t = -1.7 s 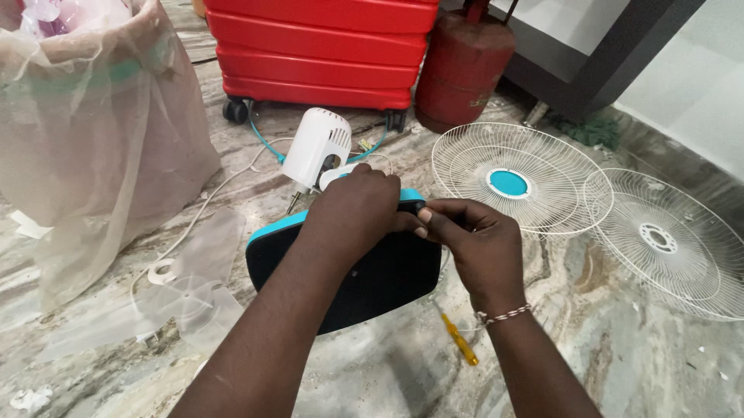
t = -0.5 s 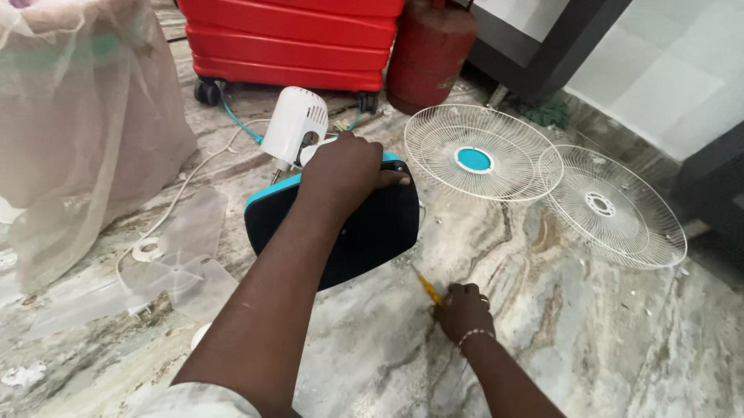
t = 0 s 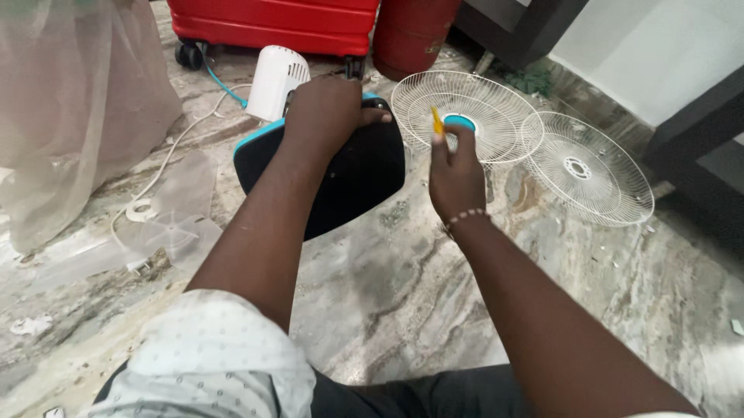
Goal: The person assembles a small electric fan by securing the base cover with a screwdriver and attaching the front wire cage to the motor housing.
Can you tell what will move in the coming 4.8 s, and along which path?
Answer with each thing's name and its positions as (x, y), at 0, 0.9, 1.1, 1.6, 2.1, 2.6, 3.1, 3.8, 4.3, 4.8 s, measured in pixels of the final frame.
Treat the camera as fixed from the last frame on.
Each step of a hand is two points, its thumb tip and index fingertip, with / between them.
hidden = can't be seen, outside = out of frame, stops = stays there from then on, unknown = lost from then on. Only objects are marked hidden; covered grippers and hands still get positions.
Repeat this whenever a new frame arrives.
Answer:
yellow screwdriver: (438, 123) (403, 128) (404, 128) (398, 123) (399, 122) (396, 116) (395, 110) (397, 102) (400, 113) (399, 114)
small screw with black rubber foot: (380, 104) (377, 89) (380, 92) (377, 92) (378, 92) (374, 90) (377, 95) (376, 95) (380, 98) (379, 102)
right hand: (438, 143)/(448, 134) (405, 140)/(408, 134) (407, 139)/(410, 133) (401, 135)/(404, 131) (405, 133)/(407, 135) (398, 130)/(414, 127) (404, 113)/(415, 129) (404, 108)/(418, 124) (403, 123)/(412, 125) (407, 123)/(417, 134)

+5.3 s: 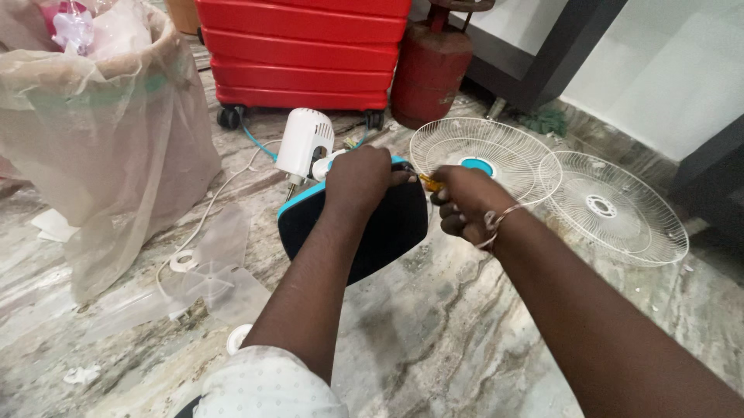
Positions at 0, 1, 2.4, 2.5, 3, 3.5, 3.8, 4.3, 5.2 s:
turquoise fan body with black base and white motor: (352, 212) (356, 216) (358, 217) (359, 217) (359, 217) (355, 219) (355, 220) (353, 218) (384, 169)
yellow screwdriver: (430, 183) (423, 183) (422, 184) (422, 186) (422, 185) (437, 208) (458, 213) (426, 202) (453, 221)
small screw with black rubber foot: (406, 166) (409, 173) (411, 176) (412, 178) (411, 179) (414, 186) (411, 185) (411, 183) hidden
left hand: (412, 182)/(380, 174) (416, 187)/(383, 181) (415, 189)/(387, 181) (414, 191)/(387, 181) (415, 193)/(389, 182) (412, 198)/(387, 188) (416, 200)/(385, 189) (414, 205)/(386, 186) (323, 179)/(331, 159)
right hand: (429, 175)/(432, 187) (430, 191)/(438, 192) (429, 196)/(436, 197) (428, 191)/(433, 194) (432, 195)/(439, 197) (431, 197)/(428, 204) (436, 213)/(442, 217) (411, 203)/(409, 200) (449, 179)/(434, 199)

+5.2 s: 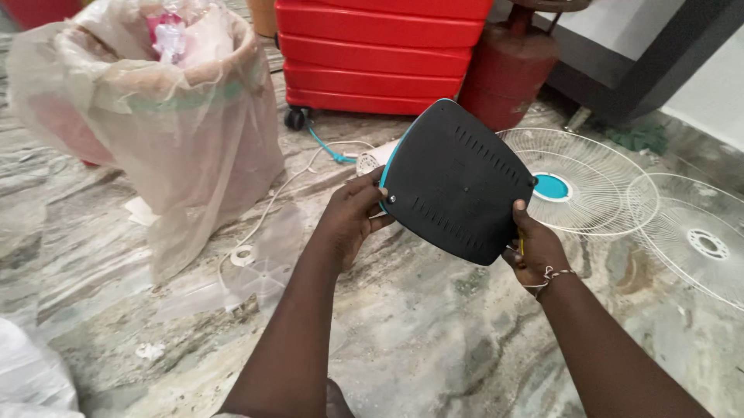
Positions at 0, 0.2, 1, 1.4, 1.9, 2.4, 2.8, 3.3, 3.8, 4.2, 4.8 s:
yellow screwdriver: (522, 244) (519, 243) (560, 219) (437, 203) (423, 208) (420, 207) (421, 205) (422, 203) (422, 199) (423, 207) (420, 211)
right hand: (522, 197)/(501, 217) (522, 198)/(500, 221) (543, 226)/(563, 206) (431, 213)/(431, 192) (421, 218)/(423, 197) (418, 218)/(412, 199) (421, 219)/(414, 198) (423, 213)/(421, 196) (423, 208)/(431, 199) (424, 210)/(437, 205) (421, 218)/(436, 204)

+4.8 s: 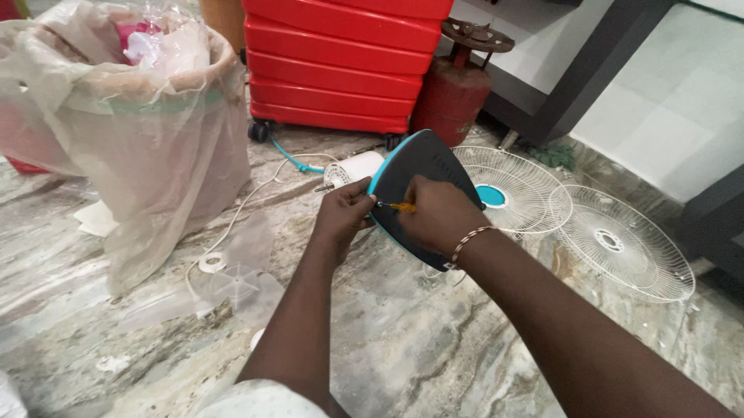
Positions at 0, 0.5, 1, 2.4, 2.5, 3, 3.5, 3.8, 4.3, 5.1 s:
turquoise fan body with black base and white motor: (415, 195) (415, 197) (417, 197) (413, 204) (416, 205) (416, 209) (409, 216) (409, 223) (397, 241) (422, 228)
yellow screwdriver: (402, 208) (398, 208) (397, 211) (396, 214) (403, 219) (393, 215) (411, 245) (421, 266) (515, 328) (501, 334)
small screw with black rubber foot: (379, 204) (379, 206) (381, 207) (381, 211) (383, 213) (386, 214) (384, 227) (388, 240) hidden hidden
left hand: (375, 197)/(373, 181) (375, 198)/(376, 182) (376, 200)/(378, 185) (378, 205)/(380, 187) (377, 207)/(381, 189) (380, 210)/(383, 194) (380, 221)/(384, 204) (385, 237)/(386, 215) (374, 280)/(368, 259) (440, 294)/(439, 250)
right hand: (404, 213)/(414, 202) (397, 207)/(409, 221) (403, 214)/(417, 225) (401, 216)/(414, 220) (399, 215)/(411, 225) (405, 229)/(409, 226) (412, 236)/(408, 245) (415, 256)/(410, 274) (508, 329)/(513, 344) (497, 334)/(503, 337)

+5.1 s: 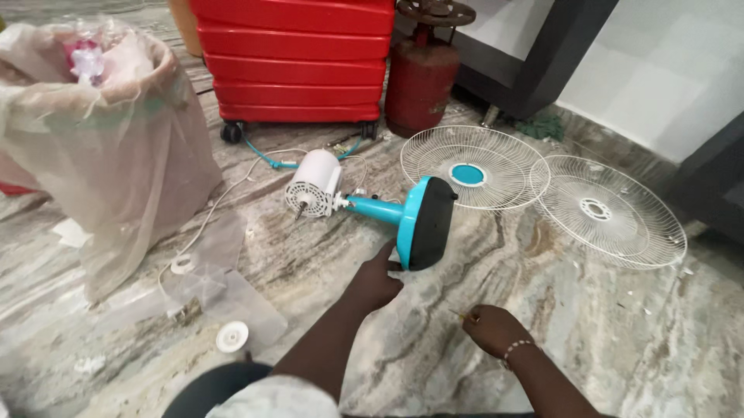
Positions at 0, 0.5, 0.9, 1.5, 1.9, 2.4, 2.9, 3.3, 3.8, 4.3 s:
turquoise fan body with black base and white motor: (395, 215) (401, 234) (391, 240) stops
yellow screwdriver: (467, 317) (486, 252) (474, 259) (464, 261) (464, 262) (462, 260) (467, 262) (458, 266) (456, 267) (458, 291)
left hand: (396, 282)/(396, 237) (384, 266)/(392, 277) (367, 178)/(370, 175) (341, 189)/(340, 190) (346, 191)/(346, 192) (348, 185)/(351, 185) (355, 195)/(349, 193) (380, 245)/(379, 242) (432, 286)/(432, 285) (444, 302)/(439, 299)
right hand: (462, 317)/(471, 320) (478, 254)/(480, 271) (468, 260)/(469, 279) (460, 261)/(459, 281) (458, 260)/(459, 281) (457, 260)/(459, 282) (460, 260)/(461, 280) (451, 268)/(452, 279) (443, 273)/(445, 275) (444, 299)/(443, 298)

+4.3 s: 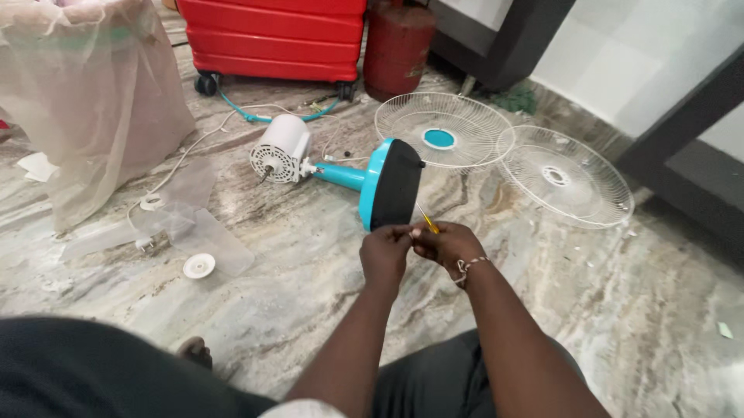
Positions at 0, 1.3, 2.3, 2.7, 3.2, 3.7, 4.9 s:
turquoise fan body with black base and white motor: (359, 180) (359, 180) (359, 180) (381, 169) stops
yellow screwdriver: (430, 224) (437, 227) (436, 213) (445, 153) (437, 134) (432, 138) (456, 139)
small screw with black rubber foot: (412, 235) (416, 237) (419, 226) (430, 152) (420, 139) (417, 144) (416, 133)
left hand: (414, 233)/(409, 231) (416, 243)/(410, 233) (415, 223)/(413, 215) (423, 137)/(404, 106) (417, 145)/(411, 111) (417, 151)/(410, 112) (417, 139)/(407, 115)
right hand: (414, 230)/(414, 230) (430, 233)/(425, 239) (431, 218)/(426, 223) (441, 155)/(435, 158) (430, 141)/(425, 142) (428, 143)/(423, 147) (455, 142)/(445, 137)

